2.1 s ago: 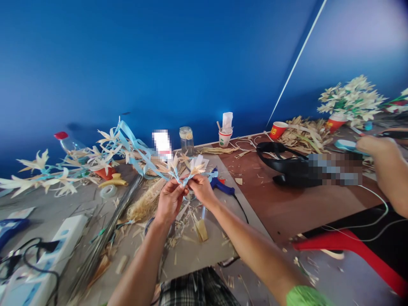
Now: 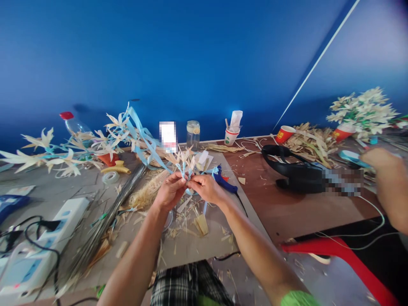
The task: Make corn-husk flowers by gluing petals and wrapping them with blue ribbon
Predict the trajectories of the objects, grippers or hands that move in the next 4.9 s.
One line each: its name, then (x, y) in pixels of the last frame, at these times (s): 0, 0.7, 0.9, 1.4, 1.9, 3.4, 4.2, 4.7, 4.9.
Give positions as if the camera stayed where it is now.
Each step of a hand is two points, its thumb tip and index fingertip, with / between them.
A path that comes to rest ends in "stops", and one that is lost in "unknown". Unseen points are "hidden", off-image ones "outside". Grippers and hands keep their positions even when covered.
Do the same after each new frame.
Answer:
right hand: (187, 183)/(194, 192) (184, 183)/(191, 190) (187, 180)/(188, 187) (183, 184)/(188, 188) (187, 178)/(185, 181) (191, 175)/(191, 176) (191, 176)/(192, 178) (190, 176)/(191, 181) (190, 176)/(190, 175)

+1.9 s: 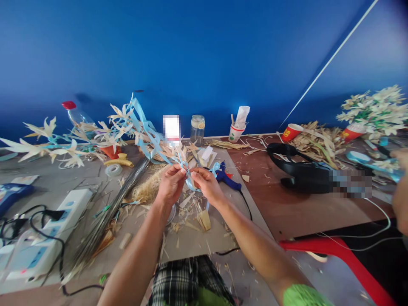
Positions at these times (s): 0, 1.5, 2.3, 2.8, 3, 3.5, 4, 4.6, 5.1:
corn-husk flower sprig on a wire stem: (184, 159) (193, 156) (195, 156) (195, 157) (194, 157) (195, 156) (197, 156) (197, 157) (195, 159)
long light blue ribbon: (163, 156) (169, 160) stops
left hand: (187, 171)/(184, 170) (193, 173)/(192, 172) (197, 174)/(193, 174) (196, 172)/(192, 173) (195, 172)/(192, 174) (196, 171)/(192, 173) (196, 172)/(193, 173) (195, 171)/(191, 173) (193, 170)/(191, 172)
right hand: (192, 173)/(189, 176) (195, 170)/(196, 171) (196, 171)/(196, 173) (194, 171)/(195, 176) (194, 171)/(194, 171) (197, 166)/(201, 173) (199, 164)/(199, 171) (199, 165)/(201, 175) (198, 169)/(194, 173)

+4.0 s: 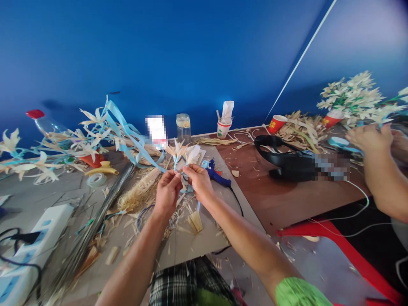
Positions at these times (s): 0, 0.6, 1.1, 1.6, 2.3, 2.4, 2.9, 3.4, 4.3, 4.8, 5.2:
right hand: (183, 166)/(185, 173) (183, 167)/(187, 177) (183, 171)/(180, 176) (185, 171)/(180, 172) (185, 168)/(182, 171) (185, 167)/(182, 171) (182, 171)/(179, 173) (187, 168)/(184, 170) (180, 174)/(182, 179) (182, 170)/(186, 177) (182, 169)/(185, 176)

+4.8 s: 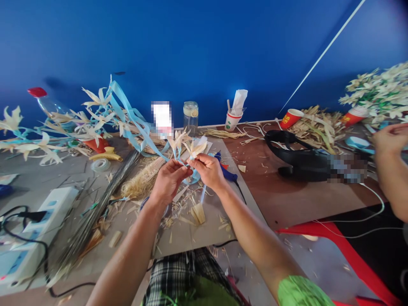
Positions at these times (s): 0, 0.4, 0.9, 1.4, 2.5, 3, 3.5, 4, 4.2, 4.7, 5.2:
corn-husk flower sprig on a wire stem: (186, 149) (187, 148) (188, 148) (188, 148) (177, 151) (180, 150) (185, 149) stops
long light blue ribbon: (159, 153) (159, 154) (159, 154) (158, 155) (150, 151) (149, 152) (149, 152) (153, 153) stops
blue hot glue gun: (225, 172) (225, 172) (225, 172) (225, 172) (216, 167) (219, 163) (231, 167) (215, 166) (215, 168) stops
left hand: (188, 167)/(185, 165) (187, 167)/(182, 164) (187, 167)/(182, 165) (188, 168)/(182, 164) (182, 167)/(176, 164) stops
right hand: (189, 161)/(191, 168) (189, 160)/(191, 167) (190, 160)/(187, 162) (190, 160)/(189, 162) (223, 171)/(224, 166) (224, 170)/(224, 164) (225, 174)/(219, 171) (208, 177)/(205, 177) (207, 180)/(205, 179) (204, 180)/(210, 184) (204, 179)/(214, 184)

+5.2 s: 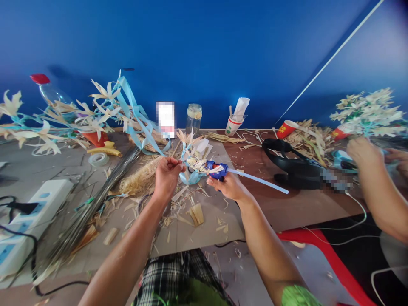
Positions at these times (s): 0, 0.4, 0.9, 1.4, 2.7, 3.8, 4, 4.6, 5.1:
corn-husk flower sprig on a wire stem: (190, 146) (190, 146) (190, 146) (190, 145) (183, 140) (180, 140) (180, 141) (190, 142) (192, 143)
blue hot glue gun: (216, 171) (215, 172) (215, 172) (215, 172) (221, 176) (227, 176) stops
right hand: (206, 180)/(214, 185) (205, 182)/(213, 185) (205, 181)/(213, 187) (204, 181)/(212, 186) (222, 170)/(216, 168) (215, 147)/(204, 151) (191, 161)/(189, 155) (190, 162)/(189, 161) (190, 165)/(189, 158)

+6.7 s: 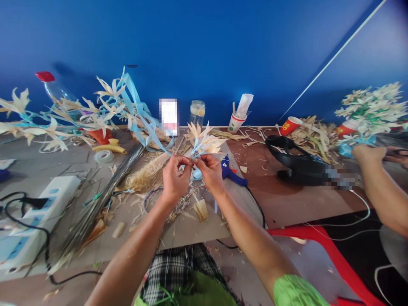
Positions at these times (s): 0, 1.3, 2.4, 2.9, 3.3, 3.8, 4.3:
corn-husk flower sprig on a wire stem: (201, 143) (198, 146) (197, 150) (188, 150) stops
left hand: (192, 165)/(187, 164) (191, 163)/(192, 158) (193, 168)/(195, 166) (190, 169)/(189, 165) (191, 171)/(190, 168) (191, 169)/(191, 165) (191, 166)/(190, 163)
right hand: (194, 159)/(195, 162) (191, 164)/(191, 166) (189, 168)/(194, 173) (187, 171)/(189, 172) (193, 170)/(195, 171) (191, 163)/(194, 171) (192, 164)/(193, 165)

